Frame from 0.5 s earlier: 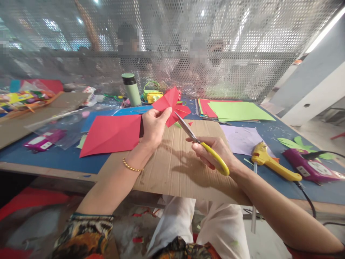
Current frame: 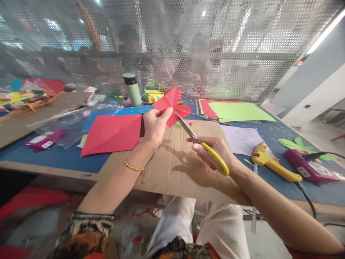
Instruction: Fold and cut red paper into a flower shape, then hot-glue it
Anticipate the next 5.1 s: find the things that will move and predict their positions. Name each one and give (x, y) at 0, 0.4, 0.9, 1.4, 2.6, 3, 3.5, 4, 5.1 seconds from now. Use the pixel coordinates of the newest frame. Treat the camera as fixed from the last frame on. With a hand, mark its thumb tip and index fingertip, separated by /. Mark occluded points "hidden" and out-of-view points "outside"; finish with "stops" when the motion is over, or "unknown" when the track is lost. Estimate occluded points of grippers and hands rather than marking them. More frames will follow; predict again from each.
left hand: (172, 108)/(169, 117) (173, 107)/(169, 116) (175, 108)/(172, 113) (176, 108)/(173, 112) (173, 106)/(169, 112) (176, 108)/(172, 111) (175, 108)/(172, 110) (173, 107)/(170, 109) (176, 109)/(173, 110)
right hand: (186, 144)/(186, 146) (185, 146)/(186, 147) (185, 145)/(185, 146) (185, 145)/(185, 147) (185, 147)/(188, 148) (188, 148)/(189, 145) (189, 148)/(193, 150) (188, 148)/(191, 148) (188, 147)/(190, 147)

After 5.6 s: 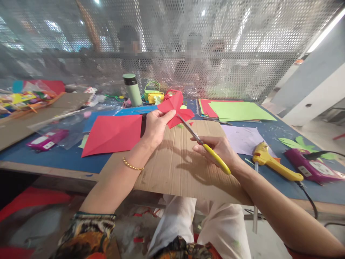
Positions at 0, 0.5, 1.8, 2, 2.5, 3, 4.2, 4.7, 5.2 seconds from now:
red paper flower cutout: (176, 109) (176, 110) (181, 114) (196, 128) (200, 136) (196, 147) (159, 98) (172, 103) (174, 106)
yellow-handled scissors: (201, 142) (201, 142) (215, 127) (227, 123) (219, 130) (208, 140) (206, 137) (198, 142) (198, 142)
left hand: (179, 112)/(175, 113) (179, 112)/(175, 111) (185, 114)/(181, 113) (202, 128)/(198, 128) (205, 141)/(202, 134) (198, 148)/(195, 149) (157, 97)/(155, 102) (169, 105)/(166, 110) (171, 107)/(167, 114)
right hand: (189, 147)/(190, 144) (189, 147)/(189, 145) (204, 127)/(203, 128) (206, 126)/(212, 121) (200, 138)/(208, 134) (200, 150)/(197, 144) (193, 141)/(192, 138) (189, 148)/(188, 148) (189, 147)/(189, 148)

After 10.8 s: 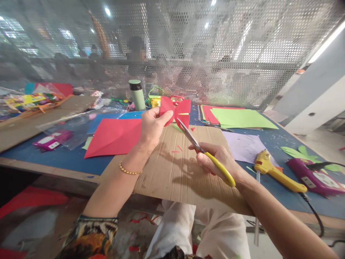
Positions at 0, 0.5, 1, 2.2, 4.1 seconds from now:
red paper flower cutout: (175, 112) (178, 114) (178, 114) (178, 114) (198, 153)
yellow-handled scissors: (201, 149) (202, 148) (202, 148) (202, 148) (216, 138)
left hand: (172, 112)/(167, 120) (175, 114)/(171, 122) (176, 115)/(172, 122) (176, 115)/(170, 123) (199, 152)/(195, 149)
right hand: (192, 153)/(189, 155) (192, 151)/(190, 154) (194, 150)/(191, 152) (191, 153)/(191, 152) (200, 146)/(201, 134)

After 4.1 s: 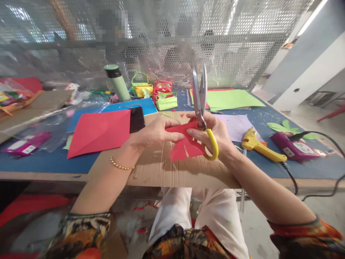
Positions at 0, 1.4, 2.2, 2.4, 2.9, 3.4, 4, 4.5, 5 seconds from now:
red paper flower cutout: (185, 138) (192, 126) (183, 139) (184, 134) (191, 122) (193, 119) (210, 107) (211, 97) (162, 89)
yellow-handled scissors: (202, 121) (215, 115) (197, 129) (200, 124) (213, 116) (215, 114) (237, 106) (249, 99) (223, 111)
left hand: (186, 137)/(182, 135) (196, 126)/(194, 122) (185, 144)/(185, 144) (186, 138)/(187, 136) (196, 123)/(190, 122) (198, 123)/(192, 124) (226, 112)/(211, 113) (214, 99)/(205, 98) (167, 91)/(161, 87)
right hand: (185, 131)/(186, 119) (194, 119)/(201, 108) (183, 141)/(187, 131) (184, 134)/(191, 126) (194, 120)/(202, 115) (196, 116)/(204, 114) (214, 106)/(222, 104) (229, 96)/(229, 94) (208, 122)/(210, 117)

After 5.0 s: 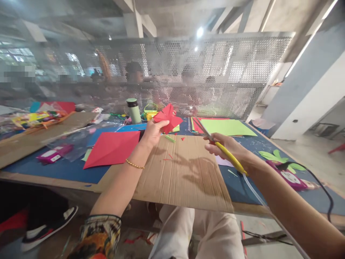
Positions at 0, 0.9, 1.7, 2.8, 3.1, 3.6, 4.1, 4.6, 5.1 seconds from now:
red paper flower cutout: (168, 119) (170, 129) (172, 130) stops
yellow-handled scissors: (212, 140) (197, 149) (197, 150) stops
left hand: (171, 121)/(168, 118) (172, 131)/(166, 131) (174, 133)/(170, 133) (172, 134)/(171, 134) (173, 134)/(171, 133) (173, 135)/(172, 133) (174, 135)/(172, 134) (173, 135)/(169, 133) (173, 136)/(169, 135)
right hand: (199, 147)/(204, 143) (186, 157)/(192, 156) (187, 156)/(194, 157) (188, 157)/(192, 156) stops

